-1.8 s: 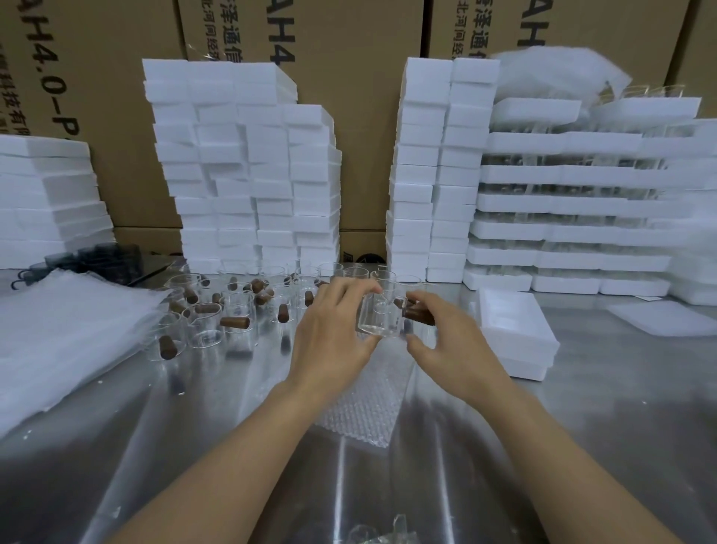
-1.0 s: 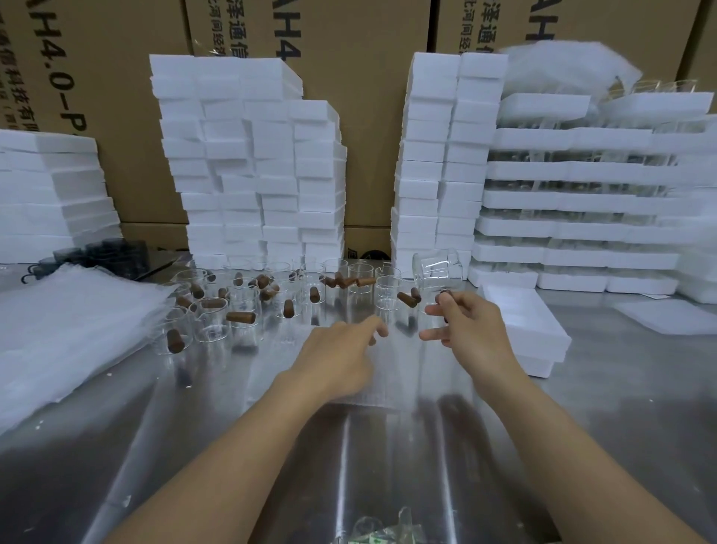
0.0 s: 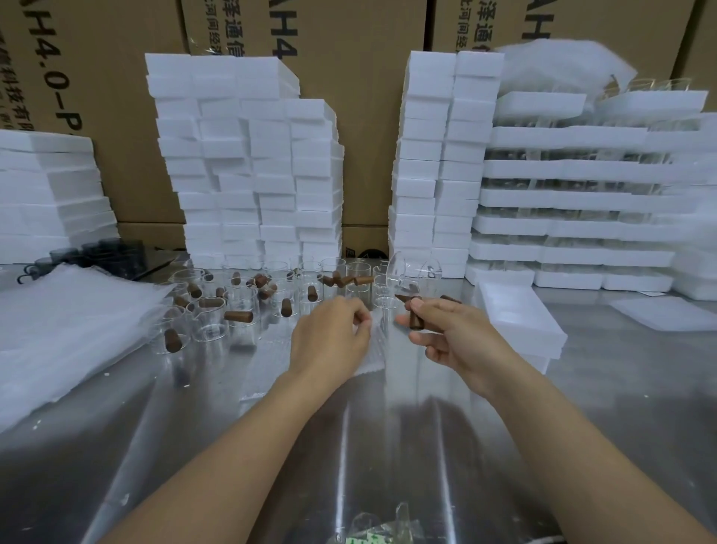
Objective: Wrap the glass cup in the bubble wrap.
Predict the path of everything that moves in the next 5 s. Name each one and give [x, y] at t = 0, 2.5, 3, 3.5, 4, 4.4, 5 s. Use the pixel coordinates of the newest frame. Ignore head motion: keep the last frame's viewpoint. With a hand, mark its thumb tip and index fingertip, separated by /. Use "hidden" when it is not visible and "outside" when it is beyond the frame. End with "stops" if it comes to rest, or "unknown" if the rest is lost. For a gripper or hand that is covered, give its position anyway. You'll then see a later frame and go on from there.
glass cup with wooden handle: [413, 278] [397, 280] [398, 285] [384, 294] [358, 297] [357, 297] [353, 302]
clear bubble wrap pouch: [303, 357] [431, 313] [434, 318] [420, 319] [384, 313] stops
left hand: [364, 315]/[368, 321] [398, 272]/[387, 231] [412, 289]/[395, 258] [393, 273]/[375, 267] [361, 263]/[354, 271] [364, 262]/[361, 270] [354, 254]/[356, 266]
right hand: [412, 301]/[405, 307] [420, 319]/[410, 307] [433, 321]/[415, 312] [406, 319]/[398, 319] [402, 299]/[439, 246] [419, 316]/[414, 312] [459, 243]/[421, 251]

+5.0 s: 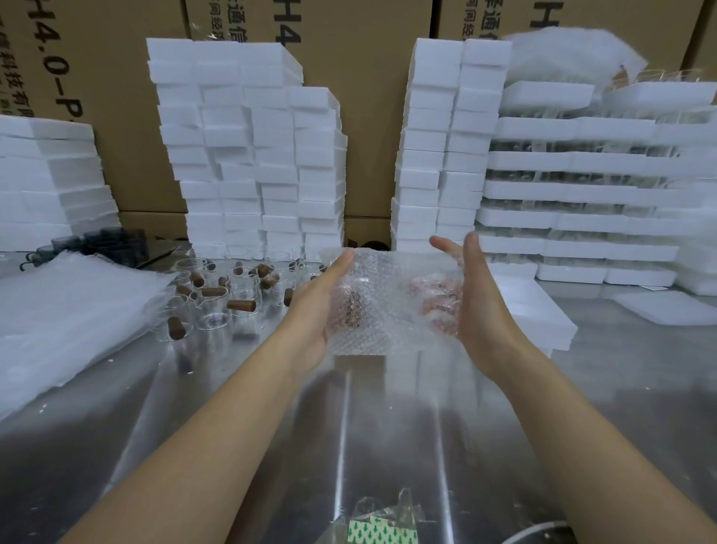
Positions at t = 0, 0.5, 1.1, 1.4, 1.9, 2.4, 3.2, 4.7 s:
glass cup with wooden handle: [356, 292] [364, 296] [388, 305] [388, 304] [377, 308] [369, 290] [372, 302] [341, 271]
clear bubble wrap pouch: [390, 303] [379, 314] [401, 316] [399, 304] [382, 311] [372, 290] [374, 301] [341, 270]
left hand: [358, 243]/[360, 255] [372, 255]/[385, 273] [401, 282]/[398, 291] [403, 280]/[390, 291] [395, 274]/[397, 291] [359, 256]/[373, 278] [383, 264]/[395, 280] [347, 253]/[342, 266]
right hand: [465, 232]/[425, 240] [377, 345]/[378, 283] [424, 304]/[417, 294] [432, 280]/[448, 266] [402, 320]/[385, 317] [393, 291]/[405, 272] [380, 313]/[378, 295] [461, 293]/[486, 275]

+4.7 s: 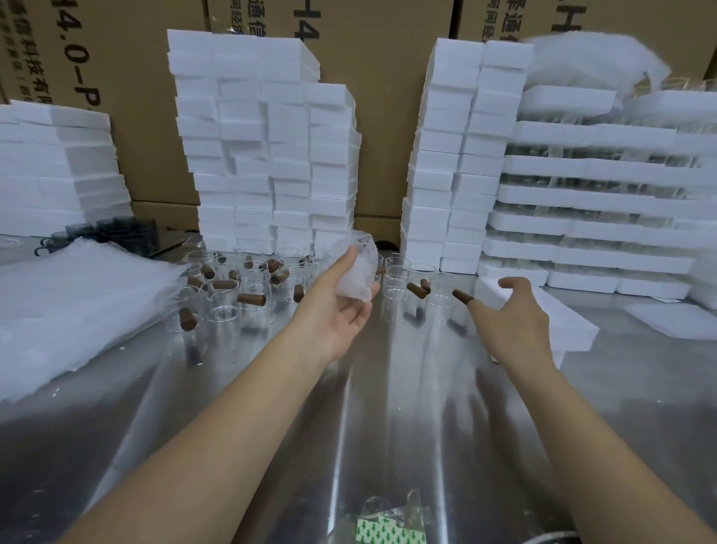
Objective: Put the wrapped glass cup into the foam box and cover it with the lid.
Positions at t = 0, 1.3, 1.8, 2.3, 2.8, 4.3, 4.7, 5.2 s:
glass cup with wooden handle: [354, 269] [384, 308] [384, 317] [384, 322] stops
clear bubble wrap pouch: [354, 268] [385, 309] [382, 315] [383, 321] [386, 323] [379, 327] stops
white foam box base: [540, 316] [402, 351] stops
white foam box lid: [556, 358] [556, 358] [556, 358] [556, 358] [543, 336] [485, 215] [415, 283] [433, 304]
left hand: [361, 251]/[355, 264] [396, 340]/[384, 294] [398, 323]/[386, 291] [397, 334]/[387, 298] [402, 322]/[393, 307] [362, 270]/[367, 292] [341, 248]/[360, 268] [396, 284]/[391, 265]
right hand: [473, 297]/[498, 280] [443, 331]/[449, 324] [442, 329]/[447, 323] [441, 330]/[446, 324] [469, 311]/[478, 298] [474, 281]/[493, 237] [467, 269]/[451, 288] [484, 269]/[460, 284]

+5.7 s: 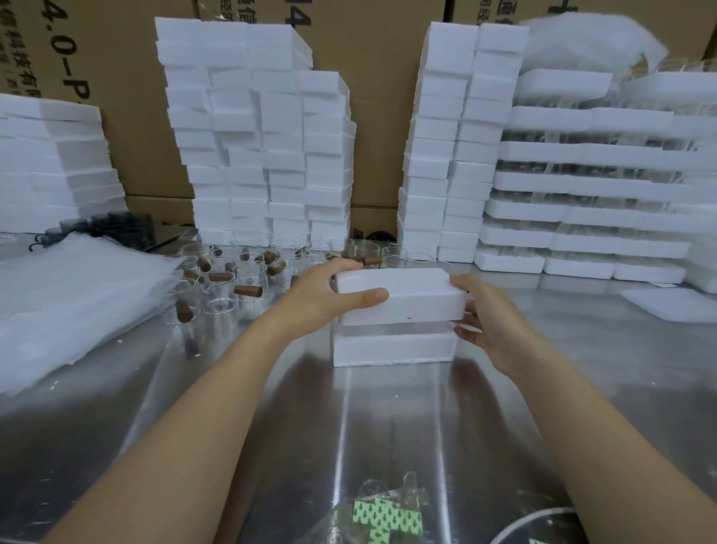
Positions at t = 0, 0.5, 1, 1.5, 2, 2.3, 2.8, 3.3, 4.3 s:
white foam box base: [394, 344] [395, 347] [393, 345] [392, 347] [390, 347] [387, 350] [382, 346] [384, 350] [374, 343]
white foam box lid: [400, 295] [397, 308] [393, 306] [393, 308] [393, 309] [392, 312] [384, 304] [384, 298] [382, 285]
left hand: [386, 289]/[368, 264] [384, 313]/[368, 282] [373, 338]/[362, 286] [367, 338]/[358, 281] [362, 348]/[364, 284] [357, 342]/[361, 275] [333, 306]/[333, 275] [367, 278]/[374, 282] [364, 271]/[368, 250]
right hand: [452, 279]/[446, 287] [446, 295]/[442, 297] [444, 289]/[433, 286] [441, 290]/[436, 297] [444, 295]/[429, 285] [435, 304]/[436, 298] [412, 302]/[411, 287] [392, 308]/[400, 284] [416, 296]/[409, 261]

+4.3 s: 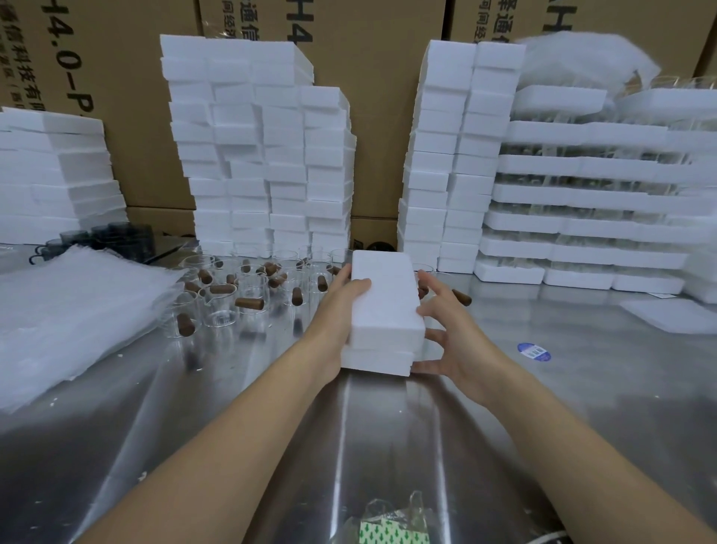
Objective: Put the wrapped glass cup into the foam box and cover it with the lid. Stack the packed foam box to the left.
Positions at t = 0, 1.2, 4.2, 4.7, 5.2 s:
white foam box base: [378, 358] [384, 377] hidden [383, 258] [383, 258]
white foam box lid: [385, 298] [385, 315] hidden [384, 237] [384, 237]
left hand: [366, 284]/[370, 263] [368, 282]/[389, 297] unknown

